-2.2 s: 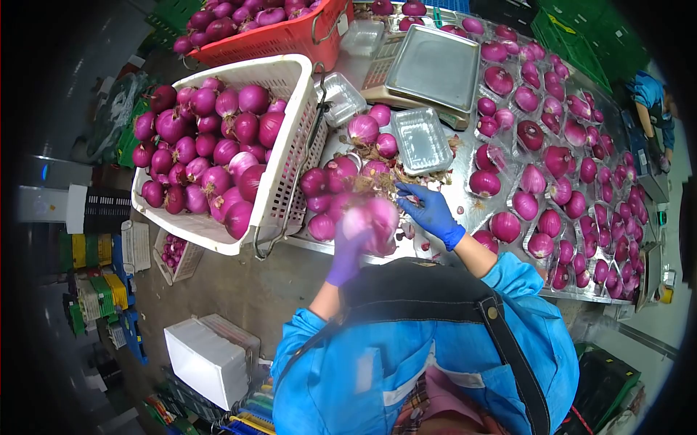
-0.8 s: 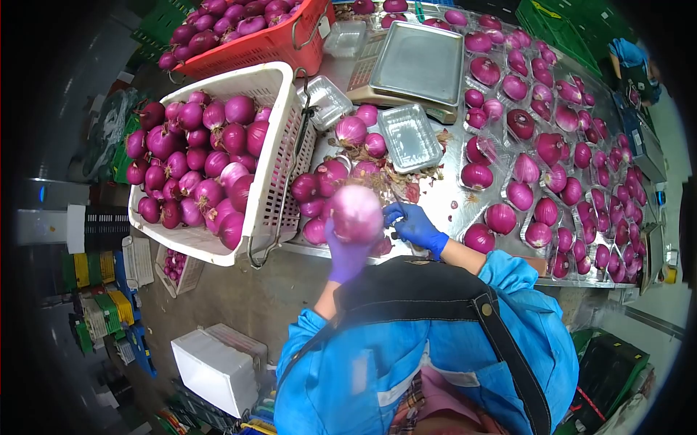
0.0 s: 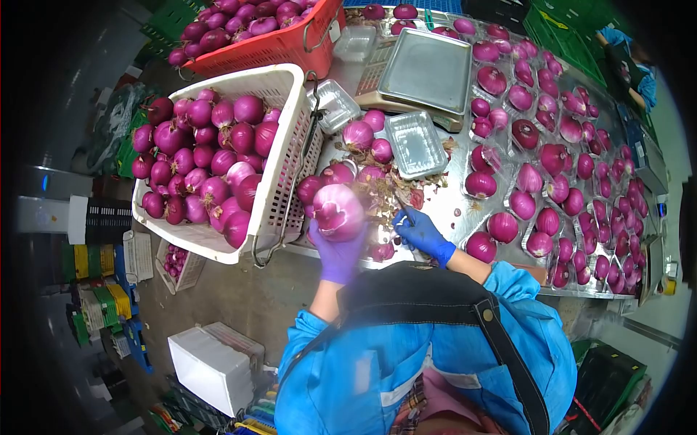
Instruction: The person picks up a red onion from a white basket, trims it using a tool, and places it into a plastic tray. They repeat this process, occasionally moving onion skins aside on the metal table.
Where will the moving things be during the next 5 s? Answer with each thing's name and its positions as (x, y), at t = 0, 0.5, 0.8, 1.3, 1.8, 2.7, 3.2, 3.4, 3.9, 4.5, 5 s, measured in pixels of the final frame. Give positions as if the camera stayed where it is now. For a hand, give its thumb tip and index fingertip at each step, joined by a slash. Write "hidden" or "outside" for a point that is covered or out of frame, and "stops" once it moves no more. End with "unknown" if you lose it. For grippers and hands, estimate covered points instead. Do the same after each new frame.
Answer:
large pale-ended red onion: (338, 212) (352, 220) (349, 219) (367, 220) (373, 225) (380, 246) (378, 259) (373, 250) (358, 226) (372, 246) (366, 238)
curved trimming knife: (402, 210) (392, 233) (395, 231) hidden hidden hidden hidden hidden (392, 213) (382, 226) (399, 206)
small pale onion segment: hidden hidden hidden hidden hidden hidden (394, 216) (405, 202) (421, 205) stops
left hand: (313, 217)/(335, 202) (319, 216)/(348, 206) (318, 216)/(347, 207) (351, 223)/(356, 209) (365, 229)/(365, 219) (360, 233)/(382, 227) (375, 261)/(374, 232) (371, 259)/(375, 228) (363, 234)/(357, 212) (375, 256)/(369, 222) (377, 255)/(362, 216)
right hand: (391, 228)/(393, 221) (400, 241)/(390, 209) (404, 237)/(397, 205) (378, 231)/(380, 185) (390, 232)/(381, 197) (392, 260)/(372, 226) (395, 220)/(395, 186) (398, 206)/(395, 184) (388, 236)/(384, 210) (393, 229)/(376, 201) (392, 235)/(384, 209)

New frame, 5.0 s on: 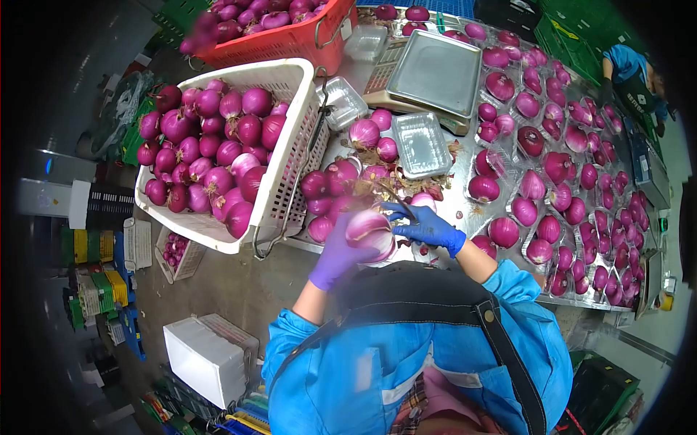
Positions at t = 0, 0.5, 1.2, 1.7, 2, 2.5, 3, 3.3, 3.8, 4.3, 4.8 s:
large pale-ended red onion: (368, 235) (370, 219) (379, 248) (371, 247) (358, 238) (340, 195) (346, 203) (366, 222) (369, 222) (366, 222) (352, 226)
curved trimming knife: (402, 204) (398, 195) (396, 214) (394, 226) (393, 165) (382, 177) (383, 213) (374, 206) (382, 211) (374, 215) (374, 185)
thick onion peel layer: hidden hidden hidden (396, 235) (383, 213) (386, 198) (389, 185) stops
left hand: (378, 252)/(365, 212) (377, 233)/(359, 205) (384, 266)/(370, 229) (372, 265)/(369, 227) (368, 229)/(372, 211) (347, 217)/(340, 178) (349, 207)/(340, 185) (380, 234)/(354, 191) (389, 236)/(362, 192) (383, 237)/(357, 202) (358, 252)/(347, 194)
right hand: (394, 233)/(387, 207) (386, 236)/(384, 199) (398, 265)/(382, 225) (408, 233)/(385, 219) (398, 206)/(381, 196) (372, 213)/(361, 185) (373, 231)/(370, 192) (369, 219)/(367, 189) (379, 219)/(379, 191) (377, 222)/(375, 207) (373, 198)/(369, 187)

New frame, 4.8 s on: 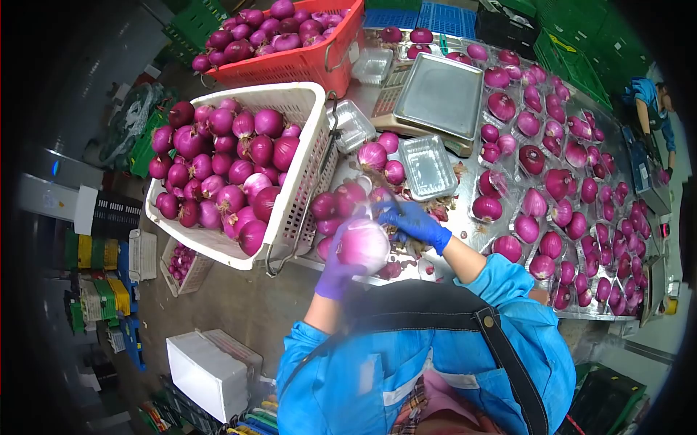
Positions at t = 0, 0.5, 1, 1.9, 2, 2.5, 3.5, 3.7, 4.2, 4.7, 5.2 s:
large pale-ended red onion: (363, 246) (372, 243) (348, 225) (355, 230) (358, 226) (363, 233) (534, 210) (538, 191) (527, 189) stops
curved trimming knife: (383, 207) (394, 224) (396, 219) (404, 211) (397, 220) (397, 216) (548, 230) (551, 209) (546, 197) (508, 209) (400, 219)
tray with two dark onions: (489, 196) (489, 196) (489, 196) (489, 196) (489, 196) (489, 196) (505, 195) (499, 197) (499, 192) hidden hidden
left hand: (368, 270)/(358, 215) (384, 257)/(370, 227) (332, 230)/(348, 212) (374, 237)/(356, 217) (348, 235)/(353, 215) (365, 245)/(364, 223) (490, 206)/(505, 181) (497, 195)/(506, 178) (500, 208)/(507, 193) (450, 227)/(450, 226) (198, 195)/(195, 185)
right hand: (383, 219)/(378, 209) (382, 236)/(378, 212) (383, 225)/(385, 197) (396, 214)/(394, 199) (391, 224)/(387, 204) (412, 224)/(402, 217) (540, 222)/(537, 216) (546, 196)/(541, 194) (535, 189)/(539, 183) (479, 212)/(477, 200) (392, 233)/(374, 234)

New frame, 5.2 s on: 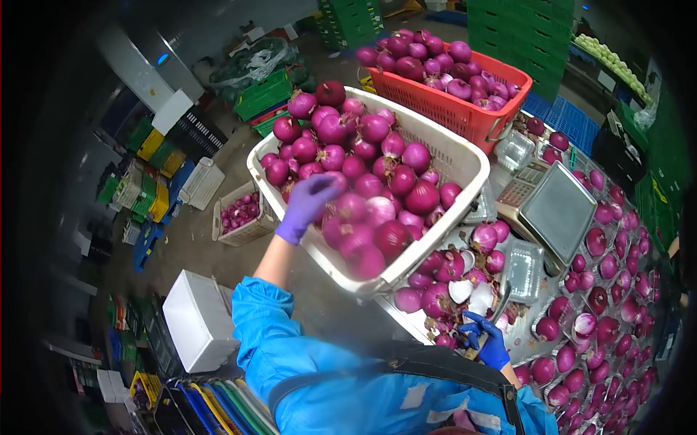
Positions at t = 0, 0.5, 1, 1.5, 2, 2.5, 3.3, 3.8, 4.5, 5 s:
round red onion: (331, 158) (342, 124) (435, 260) (457, 327) (446, 320) (447, 327) (446, 325) (442, 309) (451, 307) (580, 317)
curved trimming knife: (495, 313) (489, 293) (485, 289) (477, 332) (453, 329) (463, 327) (485, 306) (476, 323) (490, 336) (559, 340)
left hand: (338, 192)/(335, 179) (345, 140)/(328, 109) (441, 279)/(444, 232) (462, 358)/(471, 307) (455, 348)/(454, 301) (455, 355)/(456, 308) (459, 350)/(454, 305) (438, 325)/(448, 301) (449, 311)/(455, 292) (556, 328)/(554, 311)
right hand: (485, 321)/(466, 314) (478, 297)/(463, 291) (486, 290)/(489, 258) (480, 335)/(481, 298) (460, 338)/(469, 298) (473, 331)/(475, 295) (494, 314)/(500, 288) (479, 331)/(480, 301) (482, 335)/(503, 301) (578, 325)/(598, 314)

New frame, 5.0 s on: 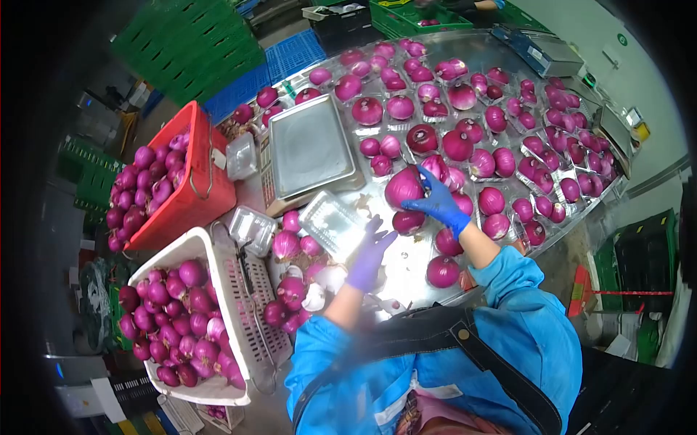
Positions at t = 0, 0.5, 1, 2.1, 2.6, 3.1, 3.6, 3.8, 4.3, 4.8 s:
large pale-ended red onion: (433, 170) (432, 174) (423, 169) (410, 182) (412, 180) (488, 154) (510, 133) stops
round red onion: (404, 190) (412, 183) (406, 186) (391, 199) (396, 198) (468, 154) (496, 132) stops
curved trimming knife: (404, 237) (452, 168) (426, 172) (416, 199) (456, 165) (518, 167) (537, 150) (537, 149) (562, 200) (556, 236)
clear plastic tray: (427, 189) (430, 181) (419, 178) (403, 191) (403, 189) (472, 158) (501, 138) stops
left hand: (391, 233)/(379, 218) (430, 199)/(400, 170) (424, 196)/(399, 177) (398, 216)/(382, 192) (409, 221)/(386, 182) (473, 170)/(465, 141) (497, 143)/(490, 125) (489, 144)/(479, 121) (443, 218)/(441, 187) (480, 226)/(483, 187)
right hand: (405, 203)/(417, 163) (441, 175)/(452, 154) (428, 186)/(433, 150) (430, 197)/(431, 166) (452, 174)/(460, 140) (509, 162)/(506, 151) (527, 136)/(525, 132) (528, 133)/(527, 131) (551, 199)/(557, 187) (543, 238)/(562, 223)

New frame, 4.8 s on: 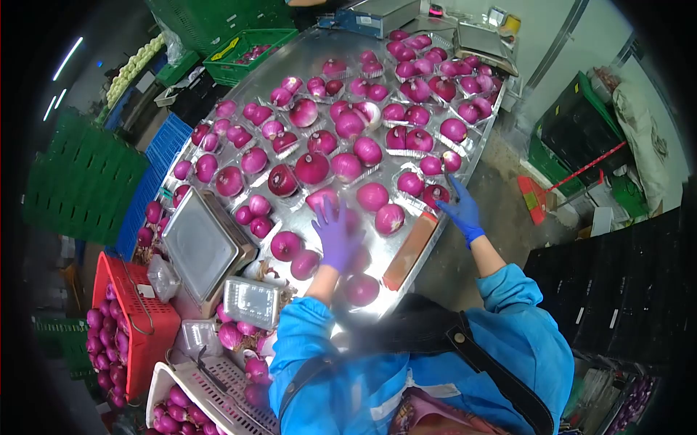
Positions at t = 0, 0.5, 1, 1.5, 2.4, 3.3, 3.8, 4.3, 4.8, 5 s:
large pale-ended red onion: (366, 115) (366, 115) (366, 115) (345, 82) stops
round red onion: (350, 124) (350, 124) (350, 124) (329, 90) stops
curved trimming knife: (452, 191) (413, 144) (406, 144) (383, 124) (379, 138) (372, 157) (346, 141) (372, 129) (394, 119) (390, 113)
clear plastic tray: (358, 124) (358, 124) (358, 124) (338, 90) stops
tray with one dark onion: (282, 181) (282, 181) (282, 181) (282, 181) (284, 174) (288, 158) (288, 164) (288, 171) stops
tray with one large onion: (311, 169) (311, 169) (302, 152) (307, 137) (364, 157) (347, 170) (320, 155) (349, 164) (342, 154) (337, 144)
tray with one red onion: (321, 142) (321, 142) (315, 132) (309, 120) stops
tray with two red onions: (357, 159) (359, 154) (353, 138) (346, 113) (345, 125) (345, 125) (345, 125) (345, 125) (345, 125) (346, 115)
tray with two red onions: (408, 139) (408, 135) (403, 136) (384, 117) (388, 129) (388, 129) (388, 129) (388, 129) (388, 129) (384, 123)
tray with two red onions: (406, 114) (406, 114) (406, 114) (406, 114) (406, 114) (406, 114) (406, 114) (406, 114) (398, 109) (394, 105)
left hand: (365, 233)/(344, 198) (350, 161)/(346, 135) (348, 140)/(346, 112) (348, 115)/(336, 90) (309, 162)/(304, 142) (321, 162)/(327, 144) (297, 159)/(302, 144) (353, 166)/(319, 136) (354, 171)/(319, 145) (347, 158)/(315, 136)
right hand: (438, 204)/(452, 175) (416, 152)/(403, 123) (413, 148)/(397, 126) (387, 131)/(377, 110) (379, 144)/(373, 130) (356, 157)/(359, 141) (335, 137)/(328, 128) (409, 128)/(415, 99) (402, 140)/(403, 102) (397, 134)/(399, 97)

